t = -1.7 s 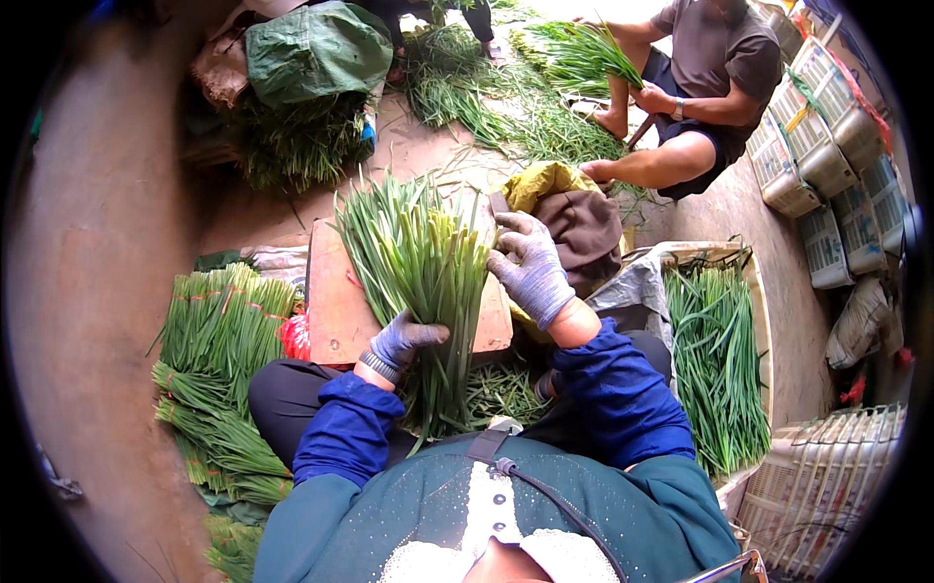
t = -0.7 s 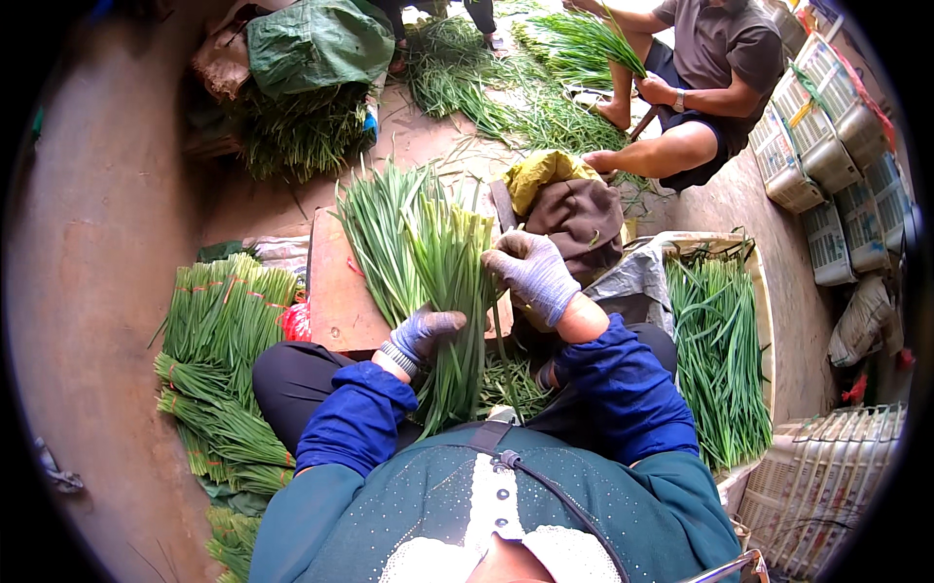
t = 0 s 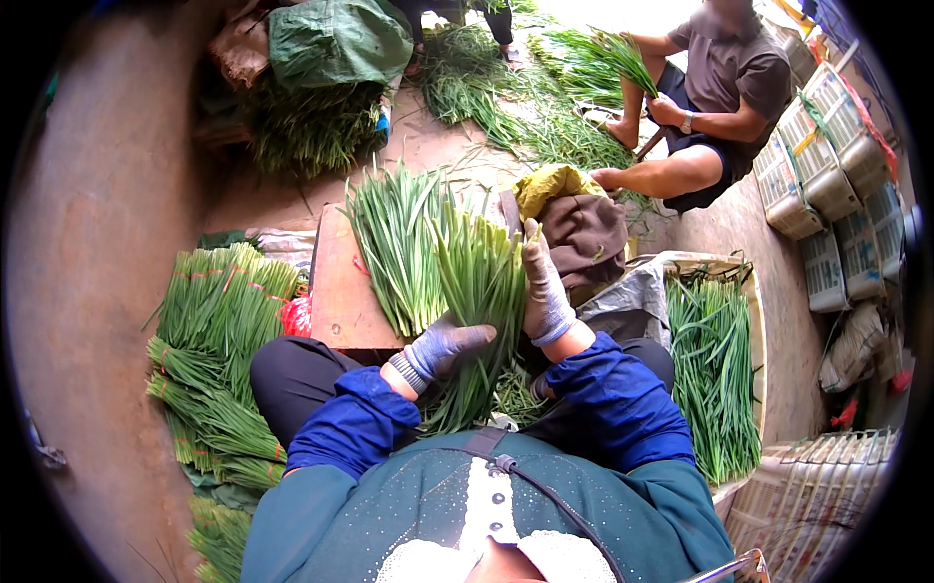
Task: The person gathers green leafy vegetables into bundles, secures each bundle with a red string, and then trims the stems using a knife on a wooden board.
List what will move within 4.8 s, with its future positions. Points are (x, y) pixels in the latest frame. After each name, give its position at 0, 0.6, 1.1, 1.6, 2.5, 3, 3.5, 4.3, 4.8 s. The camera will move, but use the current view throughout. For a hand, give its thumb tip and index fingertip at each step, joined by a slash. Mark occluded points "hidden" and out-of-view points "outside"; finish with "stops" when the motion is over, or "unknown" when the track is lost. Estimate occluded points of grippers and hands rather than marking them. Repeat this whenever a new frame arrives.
bunch of green garlic chives: (482, 299) (487, 321) (499, 330) (495, 340) (506, 355) (507, 366) (503, 318) (491, 269) (541, 232)
left hand: (496, 335)/(504, 307) (475, 304)/(470, 289) (498, 313)/(467, 272) (484, 295)/(484, 284) (497, 301)/(501, 293) (494, 320)/(480, 309) (486, 343)/(517, 360) (498, 330)/(518, 308) (523, 307)/(517, 247)
right hand: (536, 245)/(521, 210) (497, 262)/(496, 235) (504, 259)/(502, 231) (500, 269)/(497, 244) (511, 284)/(512, 256) (533, 302)/(546, 276) (459, 432)/(440, 428) (535, 340)/(547, 294) (486, 297)/(490, 268)

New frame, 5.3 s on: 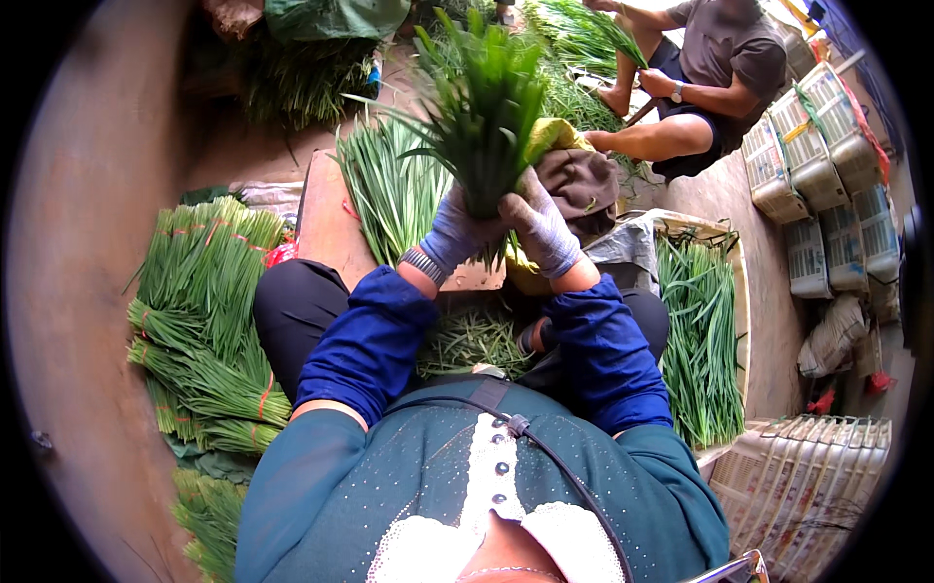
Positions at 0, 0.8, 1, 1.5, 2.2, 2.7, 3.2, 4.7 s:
bunch of green garlic chives: (489, 131) (409, 192) (410, 200) (405, 192) (400, 185) (437, 177) (421, 190) (405, 178)
left hand: (513, 209)/(510, 168) (415, 204)/(440, 199) (414, 208)/(430, 206) (386, 151)/(375, 153) (380, 243)/(367, 229) (446, 214)/(397, 218) (429, 219)/(371, 222) (423, 235)/(365, 206)
right hand: (512, 192)/(492, 149) (441, 312)/(476, 227) (436, 302)/(443, 252) (412, 230)/(433, 206) (408, 234)/(450, 216) (426, 240)/(443, 217) (471, 229)/(471, 230) (447, 250)/(446, 248)

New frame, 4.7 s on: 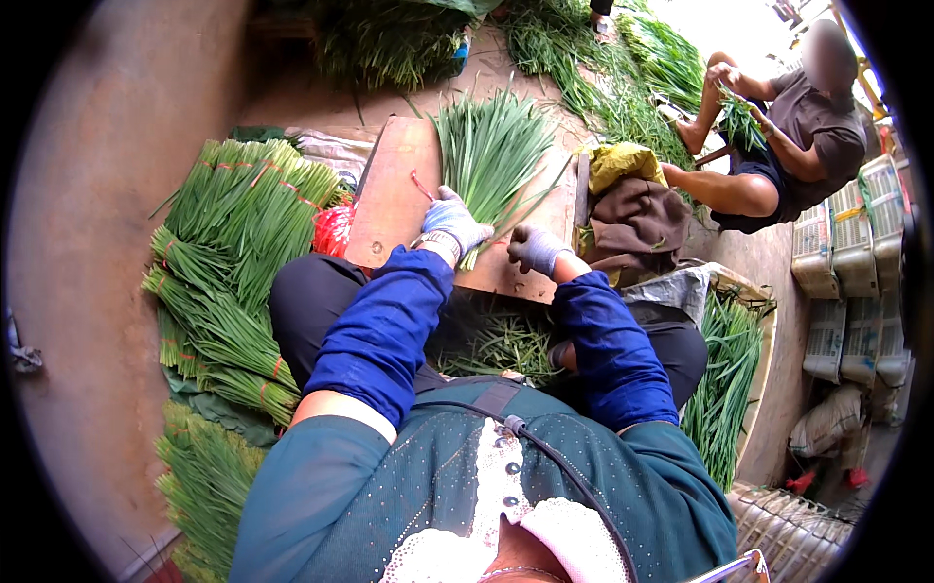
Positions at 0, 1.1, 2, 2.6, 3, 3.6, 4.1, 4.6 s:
left hand: (488, 231)/(433, 187) (460, 229)/(460, 212) (435, 192)/(424, 191) (429, 196)/(425, 198) (433, 195)/(431, 192) stops
right hand: (508, 251)/(506, 248) (442, 211)/(438, 207) (446, 203)/(438, 192) (443, 196)/(443, 193) (446, 194)/(447, 192) (442, 192)/(440, 185) stops

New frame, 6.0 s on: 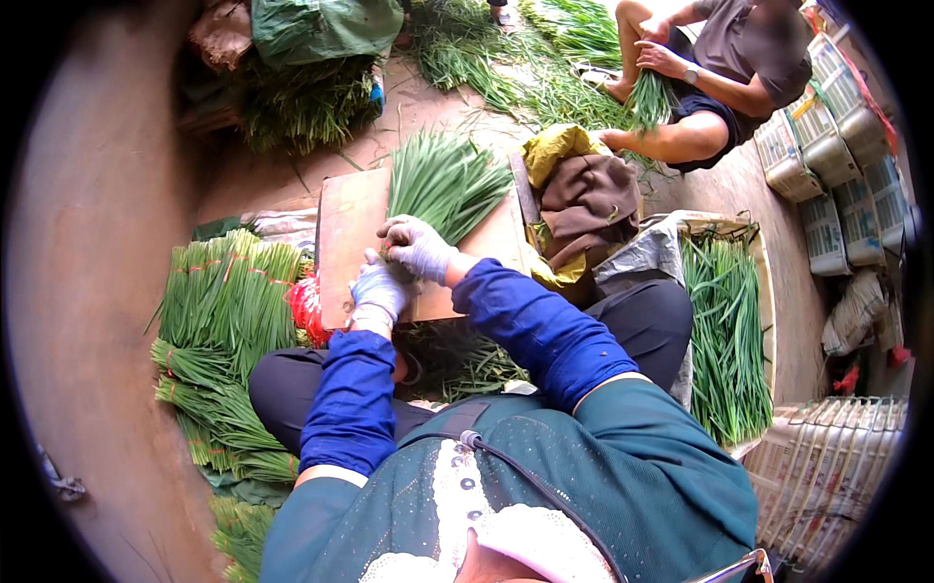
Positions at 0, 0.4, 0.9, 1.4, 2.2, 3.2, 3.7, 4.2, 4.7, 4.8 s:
bunch of green garlic chives: (435, 201) (439, 203) (429, 209) (426, 220) (424, 230) (438, 270) (447, 188) (455, 234) (450, 226) (460, 218)
red string tie: hidden (401, 249) (421, 263) (420, 258) hidden hidden hidden (428, 262) (421, 262) (430, 249)
left hand: (423, 287)/(374, 256) (416, 282)/(370, 238) (425, 275)/(378, 246) (423, 270)/(416, 261) (407, 285)/(400, 264) (400, 269)/(392, 266) (395, 235)/(387, 237) (381, 244)/(374, 236) (427, 294)/(386, 245) (433, 278)/(397, 236)
right hand: (393, 255)/(393, 250) (409, 251)/(408, 251) (450, 249)/(448, 254) (429, 261)/(413, 270) (455, 273)/(445, 246) (424, 293)/(420, 273) (406, 279)/(402, 266) (455, 279)/(453, 279) (443, 254)/(434, 256) (437, 245)/(429, 250)

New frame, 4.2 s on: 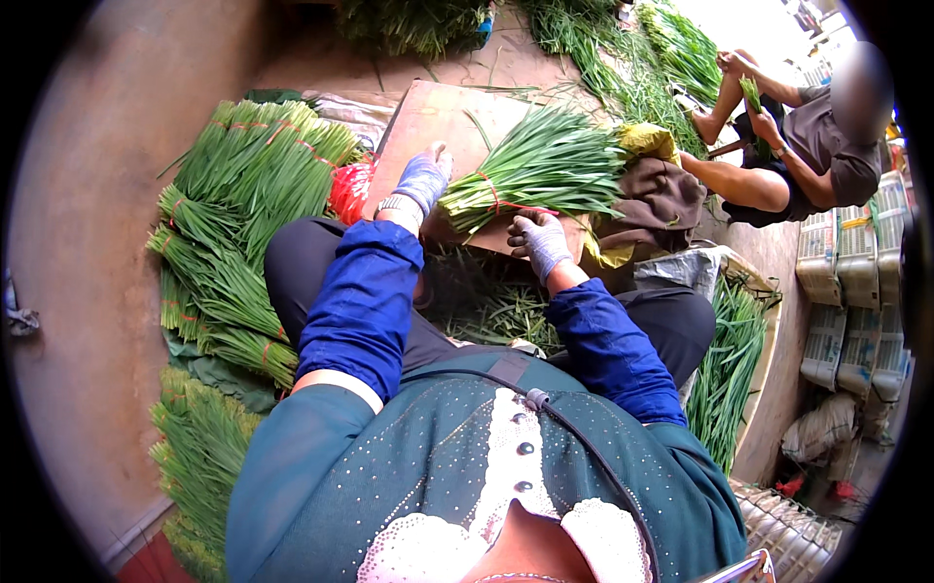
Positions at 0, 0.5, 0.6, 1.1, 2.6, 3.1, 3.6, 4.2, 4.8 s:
bunch of green garlic chives: (528, 175) (529, 165) (540, 163) (536, 160) (534, 134) (533, 127) (497, 145) (510, 158) (478, 155)
red string tie: (492, 191) (489, 188) (502, 178) (494, 202) (528, 245) (529, 251) (506, 212) (491, 204) (469, 171)
left hand: (452, 157)/(444, 148) (481, 220)/(460, 159) (492, 207)/(474, 154) (489, 214)/(470, 159) (532, 204)/(512, 170) (538, 214)/(523, 182) (480, 160)/(514, 159) (469, 157)/(521, 165) (448, 162)/(495, 167)
right hand: (513, 217)/(509, 217) (516, 187)/(505, 186) (513, 177)/(502, 178) (506, 200)/(500, 207) (527, 164)/(543, 149) (533, 150)/(530, 150) (520, 339)/(506, 330) (576, 219)/(585, 189) (580, 270)/(596, 227)

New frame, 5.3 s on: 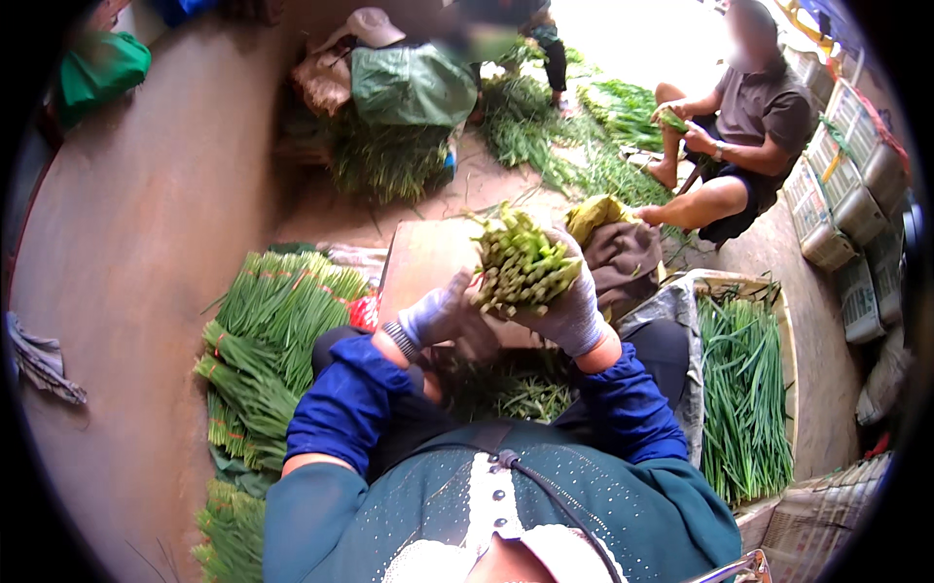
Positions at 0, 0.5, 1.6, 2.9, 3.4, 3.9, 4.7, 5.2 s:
bunch of green garlic chives: (518, 270) (496, 288) (413, 310) (435, 288) (397, 297) (403, 295) (403, 287) (405, 285)
red string tie: (459, 280) (480, 274) hidden (457, 290) hidden hidden (451, 285) hidden
brown cloth: (622, 262) (622, 262) (478, 282) (564, 237) (469, 281) (541, 262) (545, 258) (507, 276)
left hand: (476, 295)/(480, 280) (507, 308)/(481, 246) (491, 300)/(492, 272) (454, 306)/(463, 272) (475, 289)/(478, 274) (457, 315)/(456, 268) stops
right hand: (507, 304)/(529, 242) (499, 272)/(504, 239) (494, 298)/(477, 257) (558, 249)/(565, 221) (486, 287)/(476, 273) (537, 288)/(542, 252) (539, 276)/(546, 241) (524, 274)/(520, 266)

